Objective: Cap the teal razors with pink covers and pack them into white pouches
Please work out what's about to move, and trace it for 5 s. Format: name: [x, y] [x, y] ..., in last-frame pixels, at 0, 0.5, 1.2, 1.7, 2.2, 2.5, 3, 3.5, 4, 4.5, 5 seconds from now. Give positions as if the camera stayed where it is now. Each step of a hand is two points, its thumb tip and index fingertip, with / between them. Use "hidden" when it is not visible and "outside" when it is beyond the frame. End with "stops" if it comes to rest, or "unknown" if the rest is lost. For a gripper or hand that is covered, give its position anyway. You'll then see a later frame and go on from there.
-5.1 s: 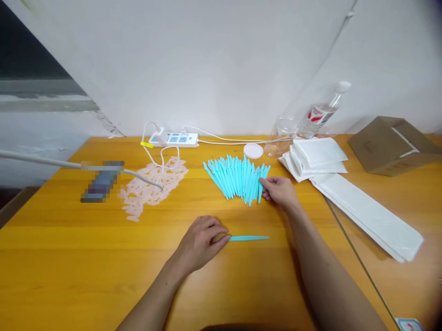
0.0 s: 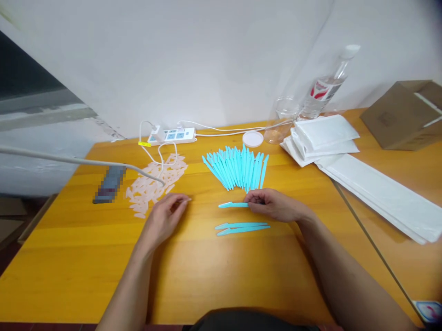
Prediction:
teal razor: [242, 205] [241, 203] [237, 220] [233, 225] stops
teal razor: [264, 172] [264, 172] [264, 172] [276, 174] [251, 192] [232, 198] stops
pink razor cover: [187, 199] [219, 204] [217, 216] [216, 226] stops
pink razor cover: hidden hidden hidden hidden [174, 189] [205, 200] [206, 201] [207, 201] [208, 204] stops
left hand: [187, 202]/[189, 200] [216, 208]/[219, 204] [237, 235]/[244, 220] [206, 210]/[210, 201] [174, 192]/[175, 192] [199, 201]/[201, 203] [203, 203]/[205, 203] stops
right hand: [248, 206]/[249, 210] [246, 204]/[249, 209] [260, 181]/[268, 190] [275, 179]/[279, 180] [250, 194]/[245, 194] [238, 200]/[230, 200] [239, 199]/[232, 199] stops

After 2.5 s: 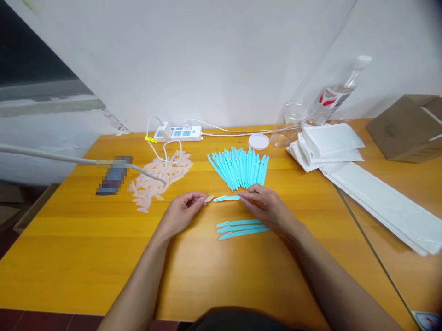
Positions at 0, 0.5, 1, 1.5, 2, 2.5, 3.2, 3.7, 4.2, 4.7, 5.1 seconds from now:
teal razor: [238, 198] [239, 198] [240, 198] [242, 198] [240, 199] [241, 200] [241, 212] [245, 220] [240, 220] stops
teal razor: hidden hidden hidden hidden hidden hidden hidden [264, 174] [264, 172] [270, 178] [246, 194]
pink razor cover: [209, 199] [211, 199] [211, 199] [213, 202] [214, 203] [214, 201] [223, 213] [222, 215] [221, 217] stops
left hand: [204, 199]/[205, 201] [208, 201]/[209, 201] [208, 202]/[209, 202] [209, 204]/[210, 204] [211, 204]/[212, 204] [208, 204]/[210, 204] [221, 214]/[226, 213] [240, 240]/[250, 228] [229, 229]/[237, 216] [166, 190]/[168, 185] [158, 201]/[163, 198]
right hand: [244, 201]/[235, 200] [244, 199]/[237, 199] [245, 199]/[238, 199] [248, 199]/[242, 199] [246, 200]/[239, 200] [247, 200]/[240, 200] [242, 210]/[241, 217] [264, 179]/[269, 183] [264, 176]/[266, 181] [266, 186]/[269, 185] [249, 194]/[256, 207]

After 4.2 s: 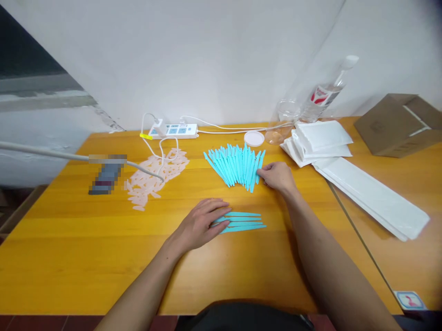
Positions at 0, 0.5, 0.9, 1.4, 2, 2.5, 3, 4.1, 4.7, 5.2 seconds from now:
teal razor: [238, 219] [238, 219] [238, 219] [238, 219] [238, 219] [238, 219] [249, 222] [236, 223] stops
teal razor: [237, 214] [236, 214] [236, 214] [236, 214] [236, 214] [236, 214] [248, 219] [235, 218] stops
teal razor: [260, 168] [265, 173] [243, 188] [240, 198] [238, 199] [237, 209] [246, 215] [234, 214] stops
teal razor: hidden hidden hidden hidden hidden [259, 167] [261, 167] [243, 199] [240, 199] [234, 207]
pink razor cover: hidden hidden [159, 194] [210, 196] [222, 197] hidden hidden [215, 213] stops
pink razor cover: hidden hidden hidden hidden hidden hidden hidden [183, 190] [216, 197] [219, 207]
left hand: [226, 224]/[234, 211] [163, 187]/[164, 183] [154, 199]/[159, 196] [210, 198]/[208, 201] [221, 198]/[224, 198] [234, 219]/[240, 205] [242, 235]/[252, 223] [182, 194]/[186, 193] [214, 196]/[211, 200] [217, 205]/[219, 206]
right hand: [260, 172]/[261, 176] [262, 181]/[264, 180] [245, 189]/[252, 201] [241, 198]/[246, 206] [237, 199]/[240, 208] [251, 184]/[256, 194] [259, 174]/[262, 178] [244, 199]/[252, 204] [244, 200]/[244, 204] [235, 204]/[238, 211]

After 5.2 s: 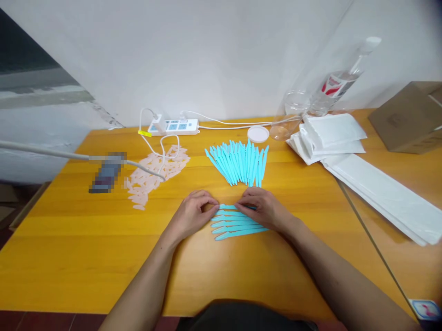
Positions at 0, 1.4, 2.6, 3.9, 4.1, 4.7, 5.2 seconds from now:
teal razor: hidden [257, 189] [237, 194] [237, 194] [237, 195] [236, 203] [236, 209]
pink razor cover: hidden [166, 180] [184, 191] [209, 193] [214, 194] [219, 204] [217, 209]
left hand: [218, 205]/[220, 206] [168, 181]/[168, 181] [187, 194]/[186, 195] [211, 195]/[206, 195] [213, 196]/[209, 196] [219, 203]/[222, 204] [230, 213]/[238, 213]
right hand: [238, 205]/[240, 211] [248, 189]/[240, 186] [242, 199]/[239, 203] [243, 199]/[237, 196] [243, 199]/[236, 198] [239, 204]/[236, 206] [259, 179]/[259, 184]

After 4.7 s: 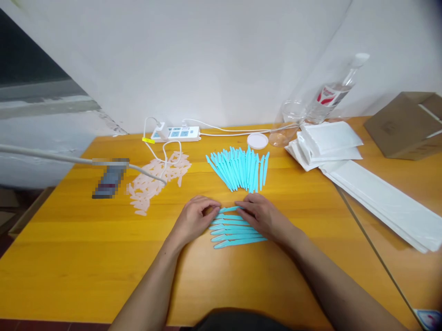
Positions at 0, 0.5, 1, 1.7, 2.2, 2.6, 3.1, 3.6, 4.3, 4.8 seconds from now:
teal razor: [236, 209] [237, 214] [235, 220] stops
teal razor: [266, 168] [266, 168] [273, 167] [243, 204] [243, 204] [243, 204] [236, 208] [235, 214] stops
pink razor cover: [220, 210] [218, 215] [216, 221] [216, 221] [216, 221] [216, 221] hidden hidden hidden hidden
pink razor cover: hidden [179, 182] [179, 182] [189, 191] [196, 197] [216, 206] [220, 208] [217, 215] stops
left hand: [220, 209]/[223, 210] [231, 219]/[239, 219] [182, 190]/[182, 187] [190, 187]/[191, 188] [194, 200]/[197, 196] [213, 207]/[216, 211] [221, 208]/[221, 217] [218, 226]/[224, 210] [214, 210]/[217, 206] [213, 207]/[216, 204]
right hand: [239, 210]/[237, 212] [258, 186]/[259, 190] [273, 174]/[277, 176] [247, 205]/[246, 208] [244, 207]/[245, 207] [244, 207]/[245, 208] [239, 211]/[239, 212] [249, 199]/[249, 203] [256, 173]/[262, 174] [261, 176]/[264, 182]

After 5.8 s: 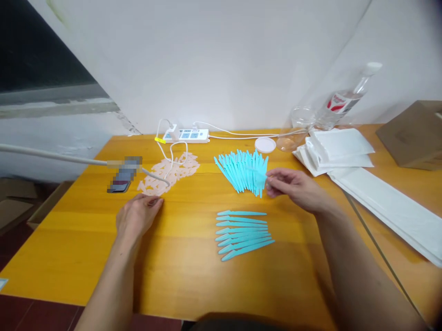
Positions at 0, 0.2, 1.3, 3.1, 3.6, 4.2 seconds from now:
teal razor: [263, 176] [246, 199] [244, 198] [243, 211] stops
pink razor cover: hidden [159, 199] [219, 195] [226, 207] [225, 207] hidden
white pouch: [394, 213] [394, 213] [394, 213] hidden hidden [307, 214]
left hand: [160, 200]/[158, 200] [161, 200]/[160, 201] [215, 192]/[212, 192] [221, 234]/[228, 203] [222, 236]/[228, 203] [238, 214]/[237, 195]
right hand: [268, 179]/[266, 179] [249, 200]/[245, 204] [248, 198]/[244, 201] unknown

